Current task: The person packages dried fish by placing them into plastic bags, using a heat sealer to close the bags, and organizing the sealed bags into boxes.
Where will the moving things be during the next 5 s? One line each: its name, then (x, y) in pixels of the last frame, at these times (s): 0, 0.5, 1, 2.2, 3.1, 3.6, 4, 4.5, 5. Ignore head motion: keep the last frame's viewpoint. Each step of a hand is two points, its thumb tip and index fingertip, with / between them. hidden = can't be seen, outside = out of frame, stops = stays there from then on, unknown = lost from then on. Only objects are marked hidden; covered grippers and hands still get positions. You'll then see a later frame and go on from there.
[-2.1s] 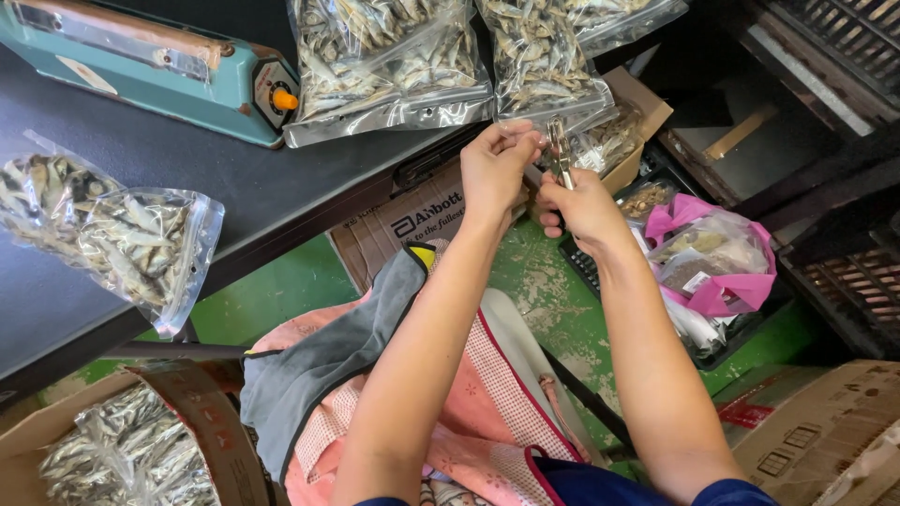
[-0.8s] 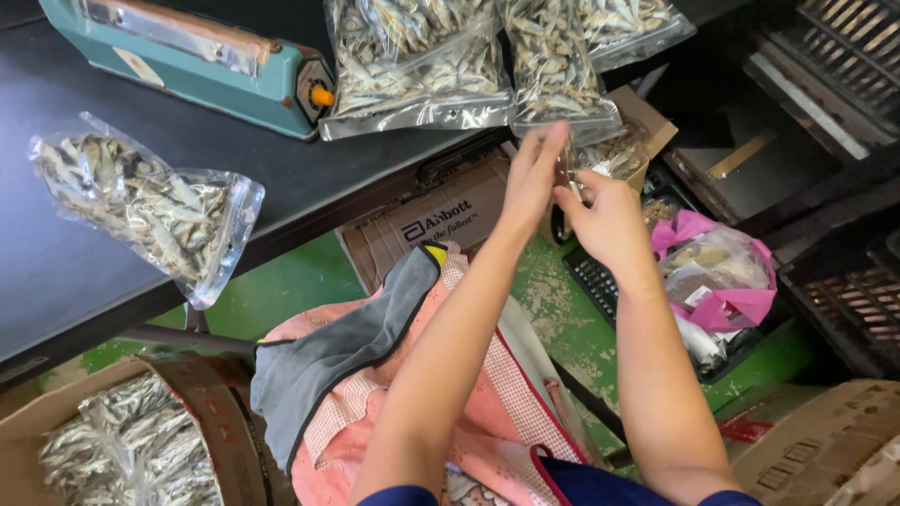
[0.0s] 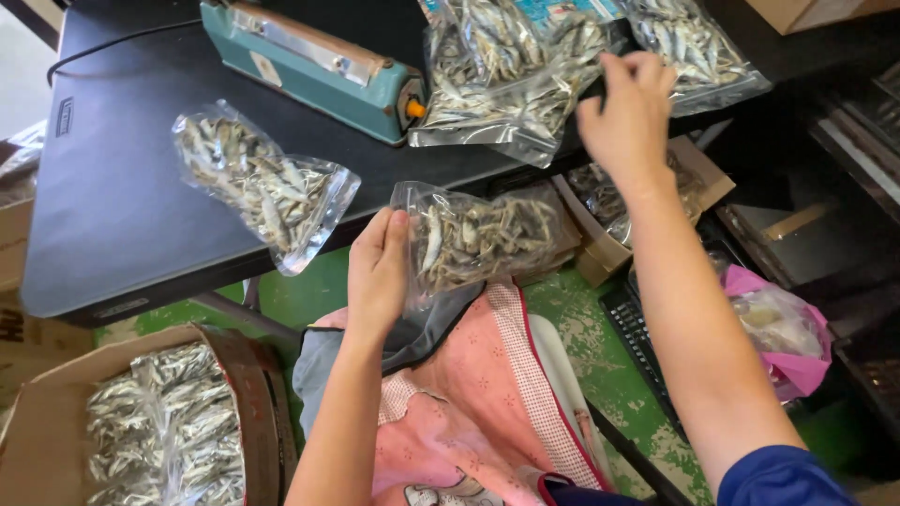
clear bag of dried fish: (481, 239) (441, 265) (377, 286) outside outside hidden hidden hidden hidden
clear bag of dried fish: (475, 70) (474, 60) (447, 100) outside outside outside outside outside outside
left hand: (398, 214)/(387, 251) (399, 237)/(386, 272) (334, 248)/(316, 288) outside outside outside outside outside (309, 229)/(277, 171)
right hand: (594, 100)/(602, 52) (480, 97)/(484, 95) (478, 51)/(489, 45) outside outside outside outside outside (345, 221)/(323, 187)

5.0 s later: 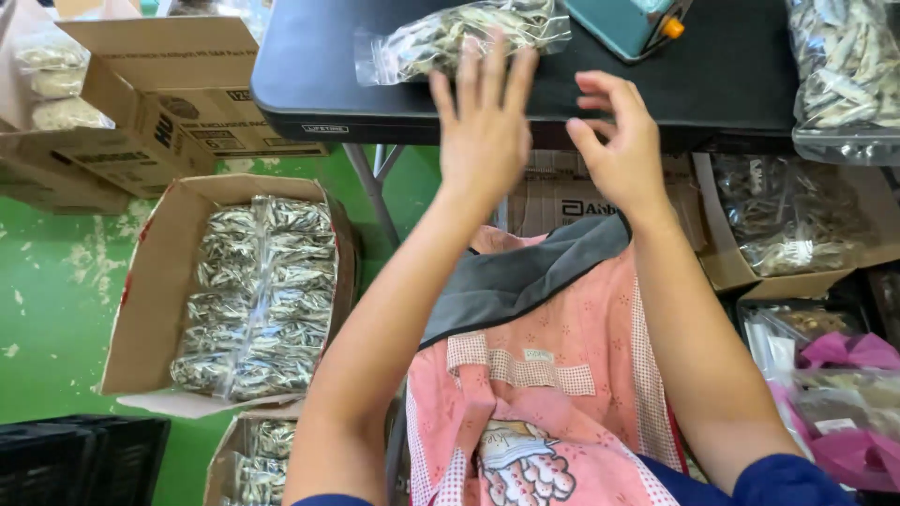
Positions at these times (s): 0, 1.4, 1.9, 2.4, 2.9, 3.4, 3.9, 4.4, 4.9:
metal hole punch pliers: hidden hidden hidden hidden hidden outside outside outside (830, 144)
clear bag of dried fish: (464, 39) (166, 429) outside outside hidden hidden hidden hidden hidden
clear bag of dried fish: (848, 77) (848, 77) (848, 77) (848, 77) (848, 77) (848, 77) outside (700, 11) (700, 11)
left hand: (518, 123)/(529, 49) (185, 445)/(6, 494) outside outside (410, 266)/(402, 217) (781, 156)/(857, 96) (712, 95)/(764, 62) (772, 82)/(739, 64) (731, 128)/(712, 85)
right hand: (579, 123)/(578, 78) (294, 441)/(253, 390) (310, 462)/(292, 451) (323, 445)/(311, 437) (417, 228)/(425, 227) outside outside (793, 122)/(793, 104) (841, 159)/(805, 150)

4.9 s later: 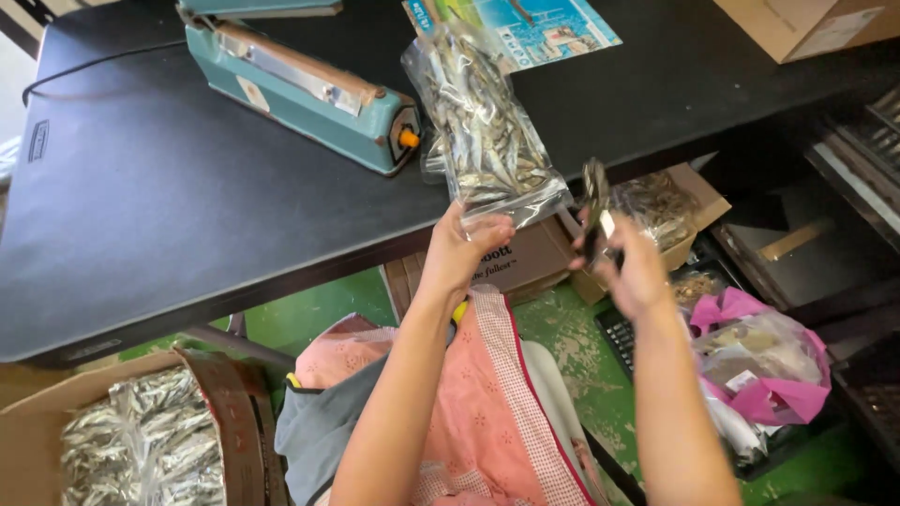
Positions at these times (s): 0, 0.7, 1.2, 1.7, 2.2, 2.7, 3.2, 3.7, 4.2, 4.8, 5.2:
metal hole punch pliers: (598, 214) (519, 263) (519, 264) (516, 257) (516, 259) (501, 252) (574, 213) (589, 159) hidden hidden hidden
clear bag of dried fish: (435, 148) (435, 148) (435, 148) (435, 148) (435, 148) (435, 148) (435, 148) (496, 138) (391, 196) outside outside
clear bag of dried fish: (482, 129) (472, 134) (471, 137) (471, 137) (470, 136) (467, 134) (439, 143) (438, 146) (231, 228) outside outside
left hand: (509, 233)/(483, 192) (505, 237)/(479, 199) (502, 241)/(477, 205) (498, 238)/(476, 209) (502, 238)/(477, 200) (470, 241)/(510, 243) (424, 208)/(449, 226) (422, 226)/(440, 230) (159, 293)/(218, 319) outside outside
right hand: (610, 224)/(585, 218) (510, 292)/(503, 282) (508, 295)/(510, 284) (506, 281)/(507, 283) (500, 291)/(502, 284) (492, 271)/(493, 254) (576, 234)/(581, 210) (512, 173)/(503, 148) (462, 155)/(471, 147) outside outside

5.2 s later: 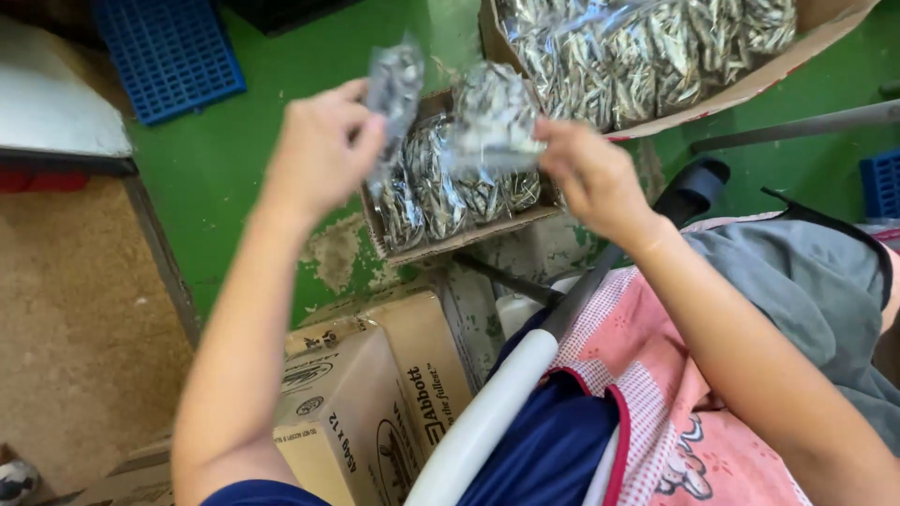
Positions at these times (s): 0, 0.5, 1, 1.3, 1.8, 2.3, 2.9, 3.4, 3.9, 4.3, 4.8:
clear bag of dried fish: (495, 119) (503, 146) (497, 133) (497, 133) (497, 133) (497, 133) (497, 133) (497, 133) hidden hidden hidden
clear bag of dried fish: (394, 101) (451, 157) (446, 138) (446, 138) (446, 138) (446, 138) (446, 138) (446, 138) hidden hidden hidden
clear bag of dried fish: hidden hidden hidden hidden (661, 76) (661, 76) (661, 76) outside hidden hidden hidden
left hand: (378, 114)/(365, 169) (477, 233)/(477, 229) (575, 154)/(585, 130) (634, 80)/(635, 59) outside outside outside outside outside outside outside
right hand: (551, 157)/(540, 148) (540, 222)/(532, 195) (617, 136)/(615, 114) (672, 87)/(674, 60) outside (725, 18)/outside (784, 28)/outside outside outside outside outside

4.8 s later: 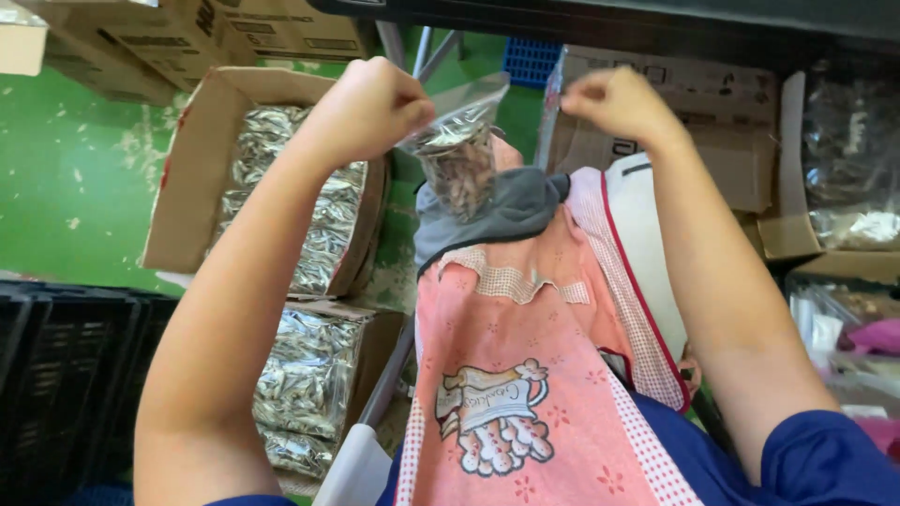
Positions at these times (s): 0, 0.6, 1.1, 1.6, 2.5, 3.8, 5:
grey and yellow cloth: (489, 214) (489, 214) (489, 214) (489, 214) (489, 214) (496, 186) (526, 195)
clear bag of dried fish: (458, 148) (518, 103) (548, 109) (479, 155) (502, 131) (479, 146) (494, 140)
left hand: (420, 109)/(408, 131) (492, 52)/(498, 75) (531, 61)/(530, 84) (484, 109)/(475, 113) (489, 61)/(486, 72) (476, 57)/(480, 66) (512, 67)/(524, 67)
right hand: (562, 105)/(567, 100) (615, 128)/(618, 137) (741, 165)/(762, 145) (475, 112)/(497, 101) (572, 77)/(564, 44) (478, 113)/(512, 85) (518, 132)/(511, 97)

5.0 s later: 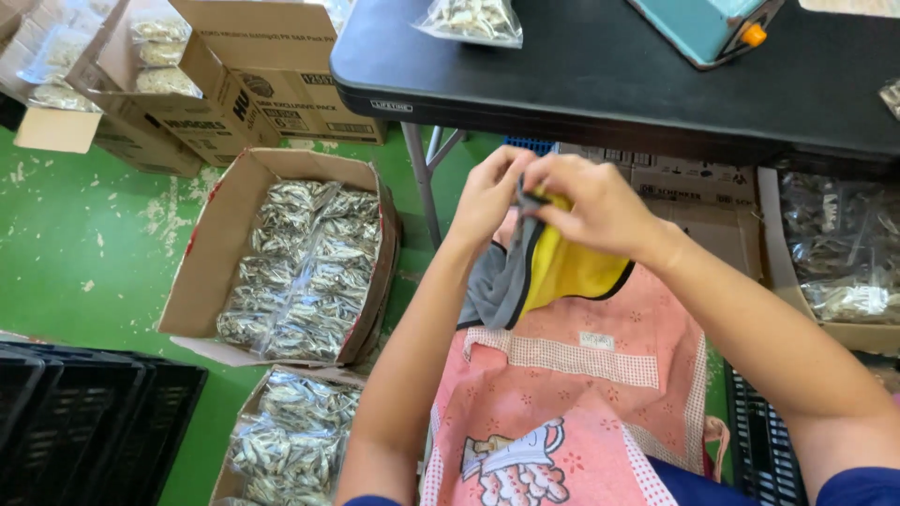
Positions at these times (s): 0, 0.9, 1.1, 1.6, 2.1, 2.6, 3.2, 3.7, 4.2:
grey and yellow cloth: (534, 264) (534, 263) (532, 264) (513, 264) (545, 283) stops
clear bag of dried fish: (509, 218) (516, 203) (506, 203) (510, 205) (500, 215) (480, 303) (494, 269) (486, 274) (491, 279)
left hand: (524, 158)/(535, 158) (487, 168)/(492, 174) (541, 213)/(540, 188) (530, 197)/(530, 194) (517, 169)/(519, 167) (488, 244)/(461, 208) (506, 328)/(495, 312) (494, 319)/(484, 300) (507, 328)/(512, 268)
right hand: (532, 213)/(526, 186) (567, 201)/(547, 178) (559, 201)/(537, 181) (553, 200)/(565, 183) (529, 181)/(527, 158) (512, 255)/(514, 259) (429, 289)/(438, 281) (438, 286)/(445, 273) (535, 263)/(538, 254)

